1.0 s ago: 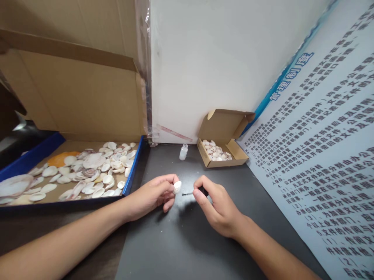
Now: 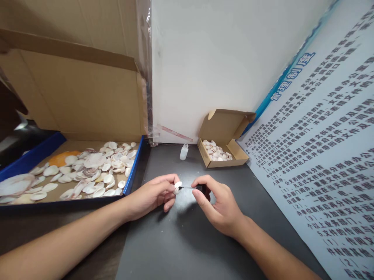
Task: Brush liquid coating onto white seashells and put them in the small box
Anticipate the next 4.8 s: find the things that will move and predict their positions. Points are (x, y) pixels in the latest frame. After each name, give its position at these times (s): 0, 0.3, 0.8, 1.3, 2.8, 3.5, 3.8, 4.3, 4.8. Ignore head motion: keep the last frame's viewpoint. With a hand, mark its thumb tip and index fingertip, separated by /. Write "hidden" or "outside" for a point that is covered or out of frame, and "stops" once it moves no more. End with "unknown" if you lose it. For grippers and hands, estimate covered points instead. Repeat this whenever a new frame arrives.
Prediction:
right hand: (195, 192)/(192, 190) (194, 192)/(194, 195) (197, 189)/(196, 193) (198, 190)/(196, 193) (197, 191)/(194, 193) (198, 191)/(196, 193) (199, 186)/(198, 191) (200, 186)/(199, 192) (198, 189)/(196, 192)

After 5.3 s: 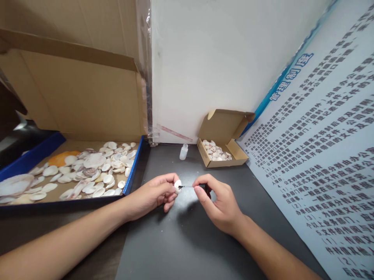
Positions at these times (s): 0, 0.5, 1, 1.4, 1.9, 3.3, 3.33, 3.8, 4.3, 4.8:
left hand: (181, 189)/(176, 190) (179, 187)/(175, 189) (182, 187)/(175, 188) (180, 185)/(174, 188) (180, 185)/(174, 187) (182, 181)/(176, 186) (182, 182)/(177, 186) (180, 184)/(177, 186) stops
right hand: (197, 188)/(195, 191) (198, 189)/(199, 183) (197, 189)/(198, 184) stops

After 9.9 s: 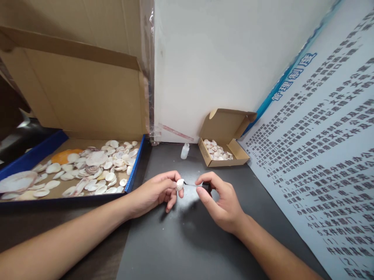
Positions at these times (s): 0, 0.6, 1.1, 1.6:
right hand: (197, 190)/(196, 189) (196, 192)/(196, 190) (196, 192)/(195, 190) (194, 187)/(188, 183)

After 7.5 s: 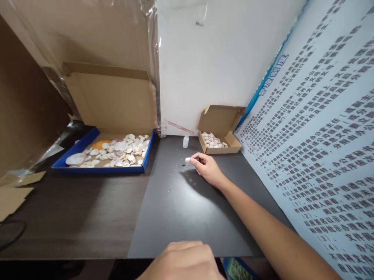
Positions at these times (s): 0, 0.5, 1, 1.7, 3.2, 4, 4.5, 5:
small white seashell: (188, 160) (186, 160) (177, 170) (171, 167) (171, 169) (170, 168) (170, 168) (170, 163)
black-capped applicator brush: (195, 162) (192, 161) (187, 170) (187, 166) (185, 170) (186, 170) (186, 167) (188, 166)
right hand: (189, 158)/(190, 163) (187, 158)/(188, 164) (178, 169)/(180, 175) (184, 166)/(184, 170) (183, 172)/(180, 172) (185, 171)/(180, 172) (186, 169)/(182, 168) (185, 169)/(184, 167)

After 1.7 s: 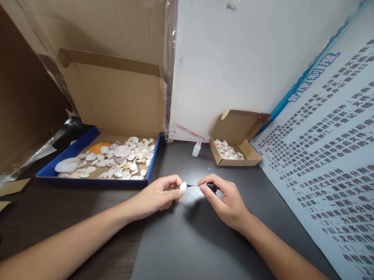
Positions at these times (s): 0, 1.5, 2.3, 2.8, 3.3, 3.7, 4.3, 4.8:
right hand: (200, 187)/(198, 190) (199, 195)/(195, 195) (201, 194)/(195, 194) (203, 192)/(197, 189) (201, 191)/(200, 187) (202, 189)/(199, 186) stops

